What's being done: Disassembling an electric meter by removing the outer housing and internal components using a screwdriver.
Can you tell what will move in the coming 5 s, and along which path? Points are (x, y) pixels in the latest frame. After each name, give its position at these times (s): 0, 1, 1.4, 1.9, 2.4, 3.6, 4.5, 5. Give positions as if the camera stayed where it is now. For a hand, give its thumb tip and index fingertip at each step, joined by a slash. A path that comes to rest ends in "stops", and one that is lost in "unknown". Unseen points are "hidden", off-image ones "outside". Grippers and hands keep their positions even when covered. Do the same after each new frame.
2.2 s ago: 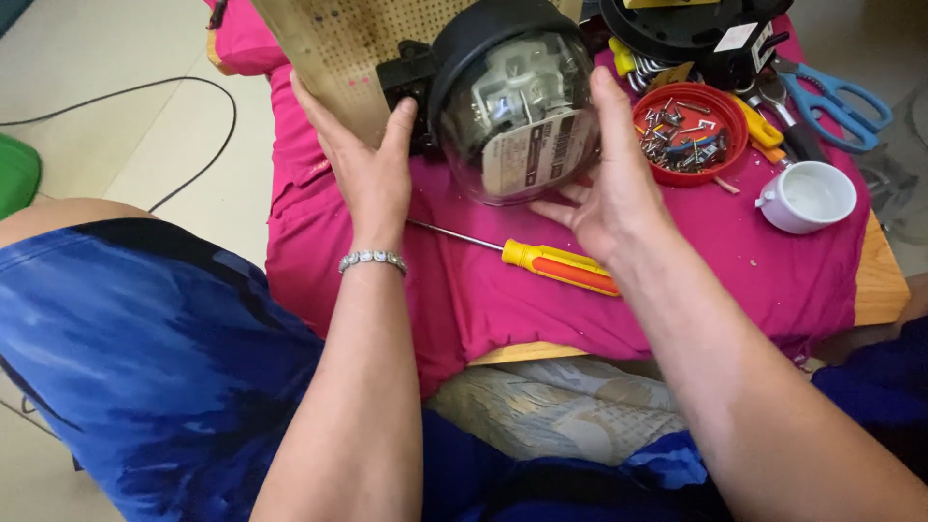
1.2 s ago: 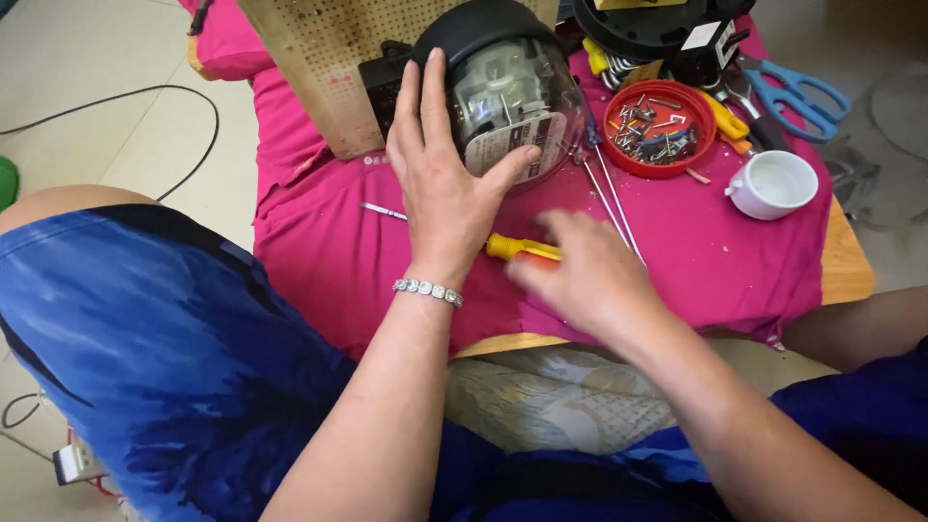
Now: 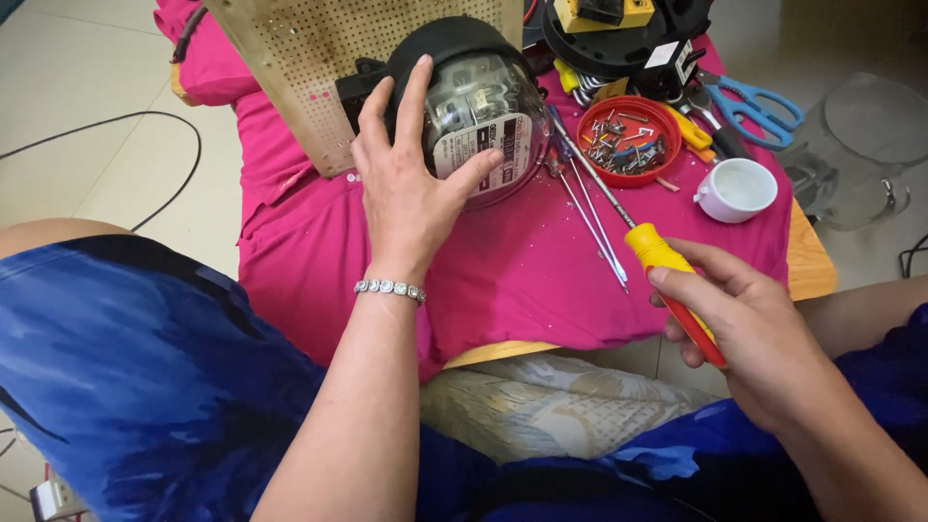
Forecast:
yellow and red screwdriver: (645, 244) (631, 231) (622, 230) (622, 221) (632, 211) (627, 211) (630, 200) (621, 208)
electric meter mounted on pegboard: (418, 67) (417, 67) (418, 65) (411, 61) (414, 41) (415, 34) (413, 41) (412, 41)
right hand: (664, 276)/(657, 246) (644, 265)/(650, 235) (642, 256)/(635, 242) (669, 230)/(623, 244) (636, 268)/(642, 235) (640, 278)/(632, 256) (633, 232)/(617, 244) (621, 209)/(593, 231)

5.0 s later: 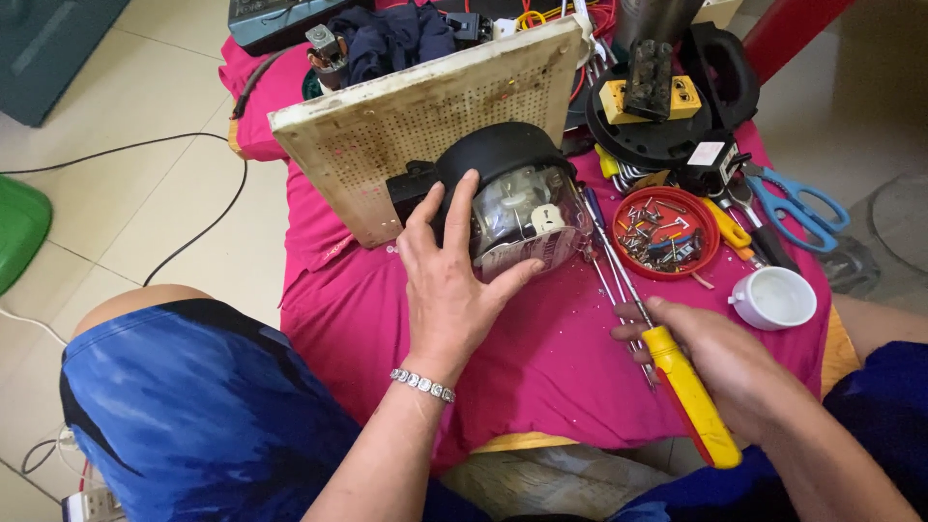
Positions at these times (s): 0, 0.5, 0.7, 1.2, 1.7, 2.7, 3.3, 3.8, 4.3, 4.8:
yellow and red screwdriver: (654, 328) (644, 328) (652, 327) (654, 326) (642, 306) (562, 307) stops
right hand: (651, 307)/(621, 317) (630, 318)/(625, 315) (644, 292)/(619, 300) (637, 290)/(627, 292) (627, 261)/(623, 256) (589, 181)/(580, 188) (589, 182)/(579, 187) (589, 179)/(577, 186) (588, 189)/(580, 185) (585, 181)/(581, 194)

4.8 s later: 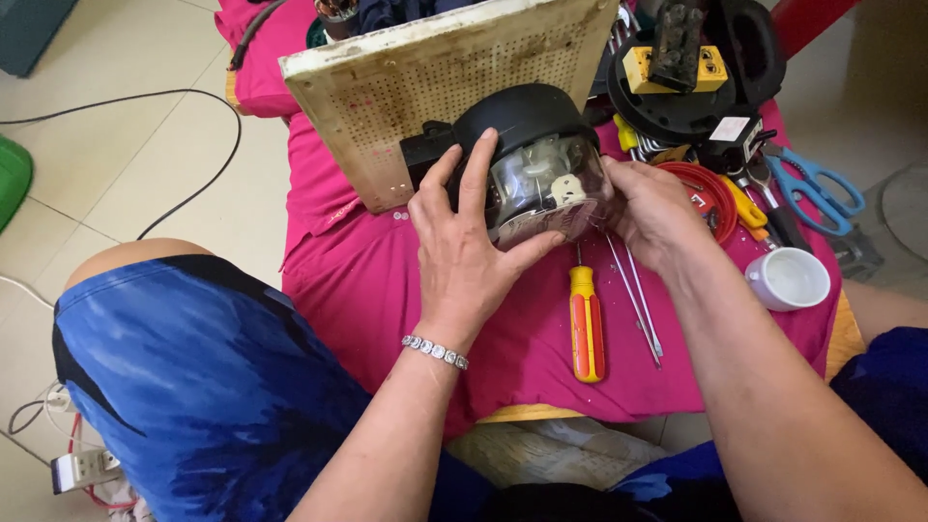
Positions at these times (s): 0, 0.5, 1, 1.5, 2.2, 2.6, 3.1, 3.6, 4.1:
yellow and red screwdriver: (581, 284) (581, 284) (581, 284) (581, 284) (581, 284) (581, 284) (581, 284) (581, 284) (611, 287)
right hand: (608, 159)/(602, 172) (610, 162)/(604, 171) (614, 163)/(605, 167) (612, 158)/(600, 172) (609, 168)/(603, 173) (610, 169)/(600, 179) (613, 162)/(599, 169) (622, 259)/(638, 262) (605, 301)/(613, 298)

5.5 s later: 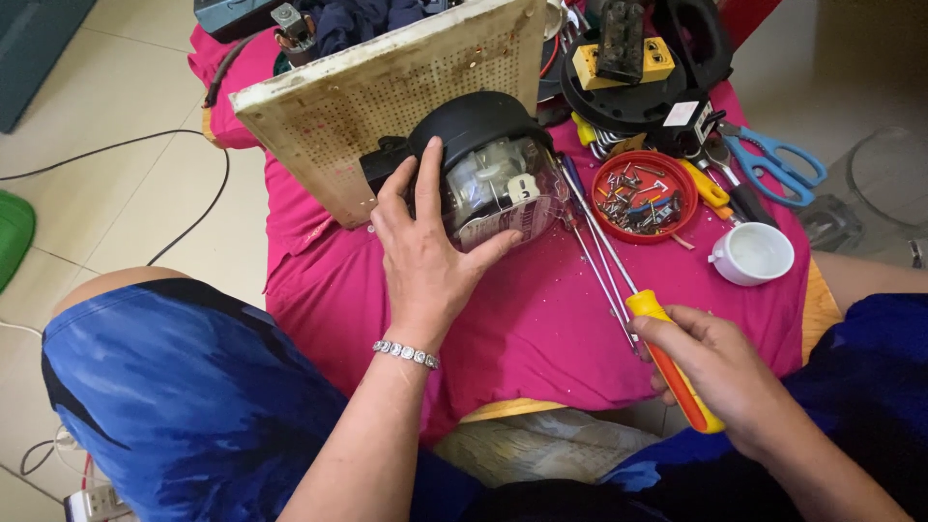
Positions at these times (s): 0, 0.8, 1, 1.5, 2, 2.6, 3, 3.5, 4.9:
yellow and red screwdriver: (641, 300) (627, 299) (625, 298) (627, 295) (623, 287) (628, 287) (620, 295) (626, 298) (565, 292)
right hand: (644, 322)/(629, 337) (641, 290)/(619, 314) (623, 290)/(607, 290) (623, 272)/(607, 281) (610, 276)/(609, 259) (606, 248)/(605, 248) (596, 239)/(591, 243) (595, 242)/(594, 238) (573, 179)/(566, 184)

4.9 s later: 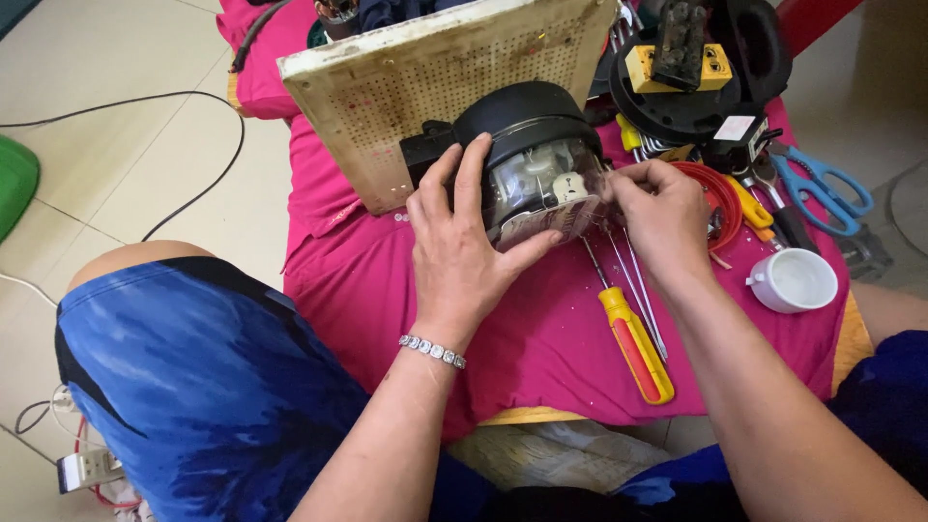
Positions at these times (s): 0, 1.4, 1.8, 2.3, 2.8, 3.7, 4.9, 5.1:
clear glass meter cover: (544, 190) (544, 191) (543, 195) (550, 215) (554, 219) (553, 257) (545, 299) (538, 293)
black retaining ring: (534, 132) (534, 134) (534, 142) (547, 191) (551, 208) (554, 270) (545, 309) (538, 300)
left hand: (556, 239)/(484, 142) (556, 240)/(479, 139) (558, 244)/(476, 145) (557, 262)/(488, 162) (553, 273)/(496, 173) (471, 201)/(476, 158) (450, 112)/(456, 94) (449, 114)/(452, 89)
right hand: (615, 186)/(607, 190) (624, 179)/(617, 180) (618, 167)/(578, 179) (630, 161)/(577, 182) (625, 142)/(573, 180) (615, 194)/(574, 215) (630, 286)/(608, 261) (615, 276)/(592, 240)

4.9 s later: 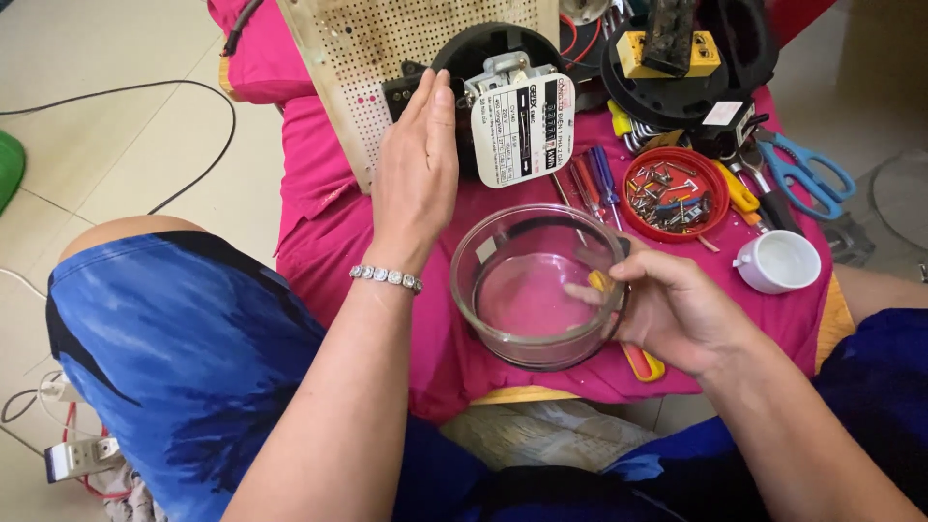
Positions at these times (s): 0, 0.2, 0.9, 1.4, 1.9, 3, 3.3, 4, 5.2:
clear glass meter cover: (538, 286) (530, 280) (534, 278) (530, 282) (535, 281) (535, 277) (533, 272) (518, 274) (517, 272)
black retaining ring: (538, 296) (530, 287) (534, 281) (530, 284) (535, 284) (535, 282) (534, 277) (518, 279) (521, 267)
left hand: (442, 95)/(447, 79) (441, 98)/(443, 74) (453, 114)/(441, 76) (450, 100)/(446, 82) (447, 151)/(420, 125) (482, 210)/(460, 251) (477, 204)/(455, 242) (465, 214)/(455, 237) (471, 225)/(461, 218)
right hand: (622, 271)/(599, 247) (607, 262)/(584, 227) (586, 241)/(580, 238) (584, 243)/(588, 231) (573, 246)/(584, 238) (572, 243)/(587, 236) (572, 238)/(589, 229) (565, 250)/(576, 234) (564, 239)/(575, 217)

